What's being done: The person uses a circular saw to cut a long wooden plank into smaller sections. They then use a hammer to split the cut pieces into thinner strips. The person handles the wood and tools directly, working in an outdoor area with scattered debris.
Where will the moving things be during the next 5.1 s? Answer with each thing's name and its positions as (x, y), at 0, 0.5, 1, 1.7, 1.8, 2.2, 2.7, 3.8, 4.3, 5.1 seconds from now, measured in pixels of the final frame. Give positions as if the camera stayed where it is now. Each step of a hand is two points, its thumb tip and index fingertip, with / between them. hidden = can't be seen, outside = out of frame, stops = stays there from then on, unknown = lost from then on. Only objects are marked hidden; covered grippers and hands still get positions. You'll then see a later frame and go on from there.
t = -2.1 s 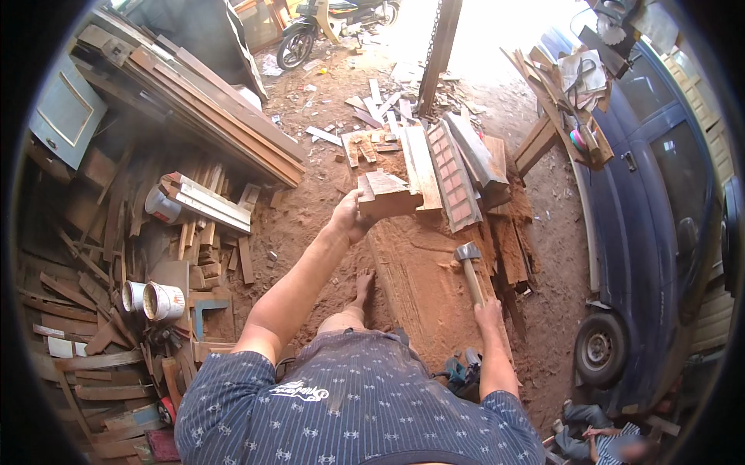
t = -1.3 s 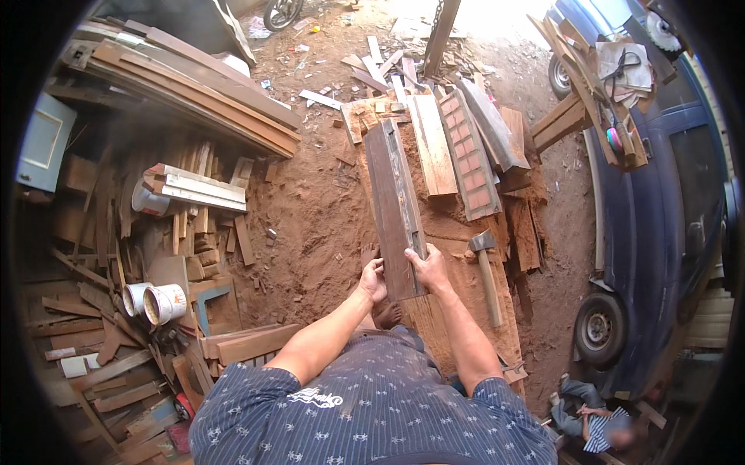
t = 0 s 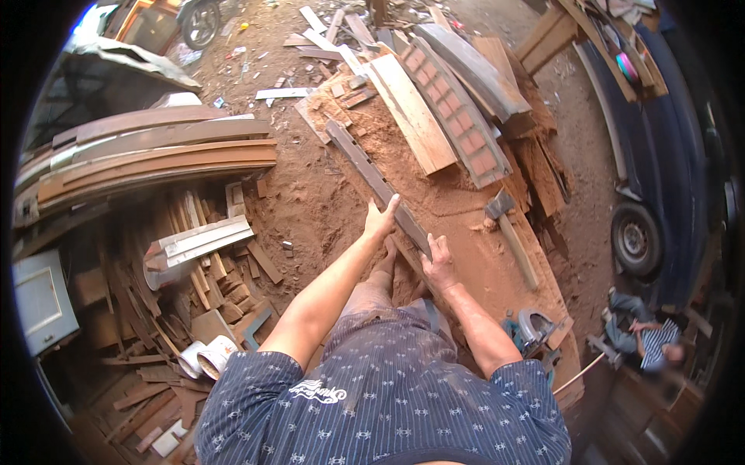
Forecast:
long dark notched wooden plank: (382, 192) (362, 179) stops
teal circular saw: (530, 331) (530, 331) (528, 337) (546, 370) (536, 370) (486, 348) (468, 326) (451, 307) (442, 297) (420, 269)
left hand: (398, 200)/(374, 200) (381, 185)/(361, 177) (326, 218)/(320, 223) (458, 297)/(453, 290) (467, 303)/(461, 295) (441, 303)/(431, 294) (431, 286)/(425, 277) (418, 270)/(415, 260) (411, 260)/(409, 251) (393, 238)/(392, 230)
right hand: (424, 256)/(431, 235) (409, 244)/(418, 226) (485, 341)/(491, 336) (529, 374)/(538, 368) (523, 381)/(526, 371) (455, 376)/(464, 360) (446, 359)/(456, 344) (435, 332)/(443, 322) (430, 322)/(440, 313) (409, 299)/(420, 289)

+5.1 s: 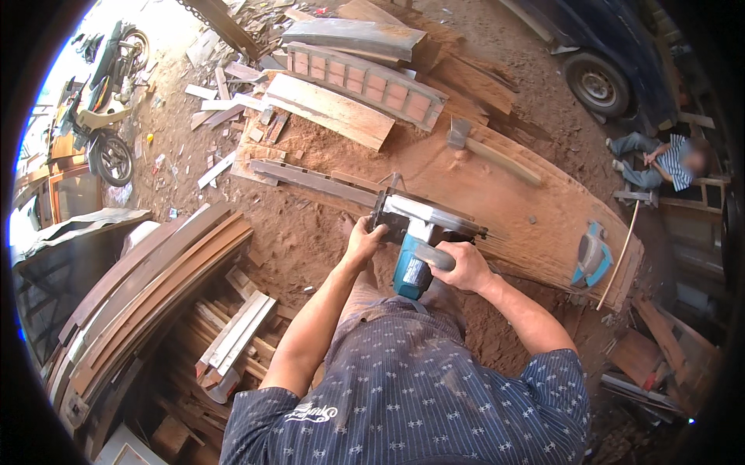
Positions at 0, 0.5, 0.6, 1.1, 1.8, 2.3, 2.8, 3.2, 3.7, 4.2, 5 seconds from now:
teal circular saw: (424, 237) (393, 227) (390, 226) (359, 215) (312, 203) (275, 191) (253, 184) (247, 184) (208, 175) (277, 161) (583, 238)
left hand: (385, 226)/(380, 219) (364, 218)/(358, 211) (361, 218)/(355, 211) (334, 209)/(332, 204) (298, 196)/(296, 189) (272, 187)/(272, 182) (255, 183)/(257, 180) (251, 182)/(256, 181) (221, 176)/(228, 176) (234, 177)/(248, 178) (416, 232)/(422, 205)
right hand: (432, 270)/(436, 254) (406, 259)/(410, 244) (403, 258)/(407, 243) (370, 249)/(375, 235) (322, 229)/(329, 217) (283, 217)/(292, 207) (263, 210)/(273, 199) (258, 208)/(267, 196) (221, 196)/(229, 188) (297, 200)/(306, 180) (553, 231)/(554, 222)

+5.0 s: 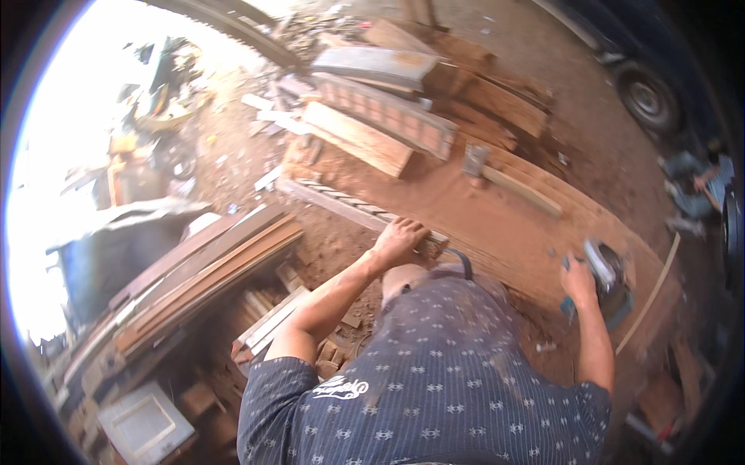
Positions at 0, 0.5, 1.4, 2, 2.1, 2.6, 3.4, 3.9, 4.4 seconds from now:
long dark notched wooden plank: (355, 209) (361, 224) (343, 181) (370, 189) (369, 195) (360, 210) (362, 196) stops
teal circular saw: (600, 277) (586, 278) (589, 280) (589, 280) (589, 280) (589, 280) (588, 278) (567, 312) (515, 306)
left hand: (420, 258)/(428, 233) (355, 247)/(367, 215) (250, 231)/(247, 178) (337, 288)/(328, 288) (359, 316)/(357, 319) (325, 300)/(324, 298) (359, 267)/(352, 260) (470, 265)/(466, 256) (465, 266)/(458, 263)
right hand: (566, 267)/(571, 256) (553, 278)/(557, 272) (426, 240)/(425, 205) (394, 227)/(402, 211) (402, 229)/(411, 213) (414, 239)/(427, 219) (552, 268)/(555, 269) (549, 323)/(562, 308) (500, 329)/(503, 311)

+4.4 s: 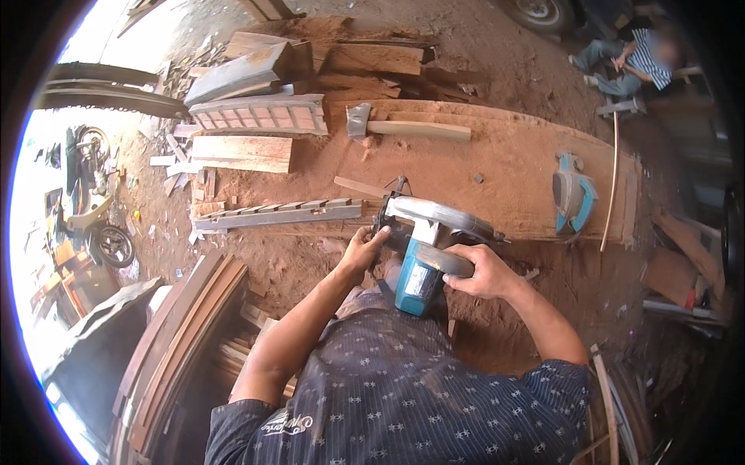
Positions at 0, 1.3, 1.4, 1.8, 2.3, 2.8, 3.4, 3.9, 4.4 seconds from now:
teal circular saw: (431, 244) (344, 247) (337, 246) (309, 246) (270, 250) (246, 252) (212, 256) (188, 261) (177, 262)
left hand: (387, 229)/(383, 230) (346, 228)/(342, 228) (341, 228)/(337, 228) (324, 229)/(323, 229) (300, 231)/(300, 230) (281, 232)/(282, 230) (257, 233)/(259, 231) (236, 235)/(238, 233) (220, 234)/(224, 232)
right hand: (448, 279)/(444, 258) (398, 256)/(393, 242) (391, 256)/(386, 242) (370, 257)/(365, 244) (338, 257)/(334, 245) (309, 255)/(307, 246) (275, 259)/(271, 249) (248, 262)/(245, 251) (230, 260)/(228, 249)

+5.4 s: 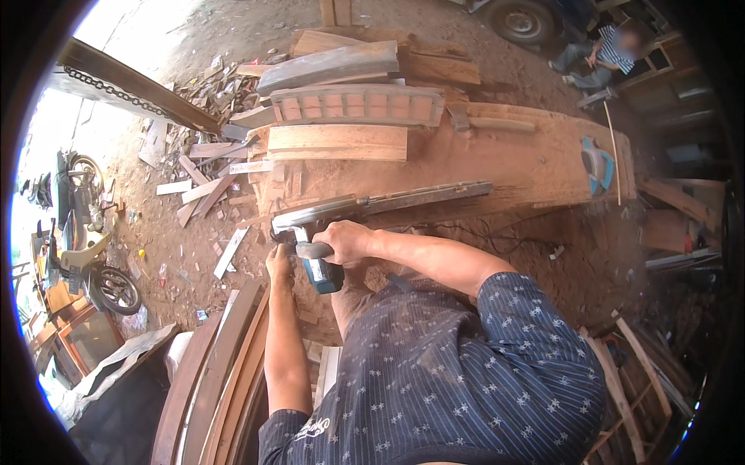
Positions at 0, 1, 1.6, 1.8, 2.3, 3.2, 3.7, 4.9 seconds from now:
long dark notched wooden plank: (413, 198) (428, 197) (574, 149) (577, 149) (581, 138) (415, 197) (406, 208) (375, 219)
wooden-handled axe hammer: (491, 123) (491, 123) (491, 123) (491, 123) (491, 123) (478, 123) (491, 142) (327, 202)
teal circular saw: (317, 236) (594, 164) (589, 159) (577, 163) (573, 169) (568, 177) hidden hidden
left hand: (285, 244)/(289, 244) (439, 185)/(431, 194) (393, 188)/(403, 171) (381, 197)/(390, 173) (386, 198)/(400, 171) (437, 193)/(421, 216) (416, 191)/(399, 219) (428, 190)/(409, 216)
right hand: (328, 259)/(319, 249) (605, 164)/(588, 140) (567, 181)/(562, 175) (552, 188)/(551, 187) (541, 190)/(541, 190) (496, 129)/(488, 113) (499, 157)/(500, 156) (351, 209)/(346, 199)

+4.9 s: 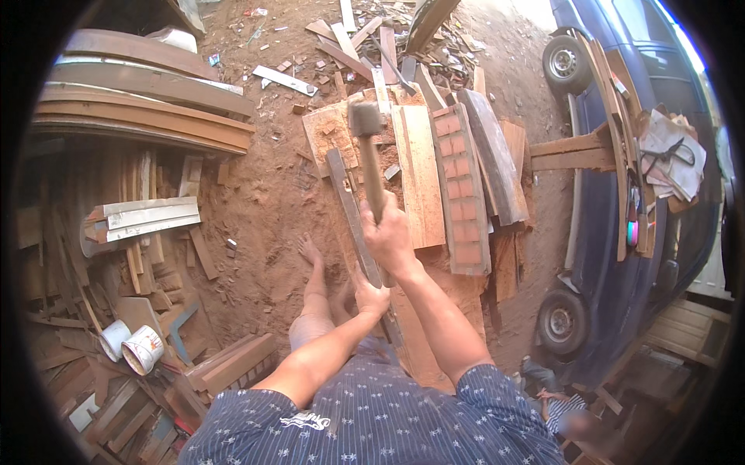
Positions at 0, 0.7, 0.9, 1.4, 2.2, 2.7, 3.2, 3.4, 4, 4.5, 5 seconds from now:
wooden-handled axe hammer: (372, 180) (372, 193) (378, 193) (386, 236) (396, 239) (380, 233) (412, 261) (418, 281) (401, 260) (405, 256) (416, 281)
left hand: (389, 279)/(357, 264) (390, 279)/(358, 263) (390, 278)/(356, 263) (395, 275)/(358, 259) (389, 273)/(353, 258) (386, 270)/(355, 254) (377, 276)/(356, 259) (390, 281)/(355, 262) (396, 291)/(361, 271) (391, 296)/(357, 275) (398, 302)/(361, 280)
right hand: (368, 207)/(376, 199) (367, 204)/(377, 205) (375, 208)/(384, 212) (385, 254)/(393, 250) (387, 249)/(392, 247) (377, 245)/(385, 245) (403, 271)/(404, 268) (407, 292)/(410, 285) (396, 269)/(404, 267) (396, 263)/(403, 264) (407, 290)/(411, 286)

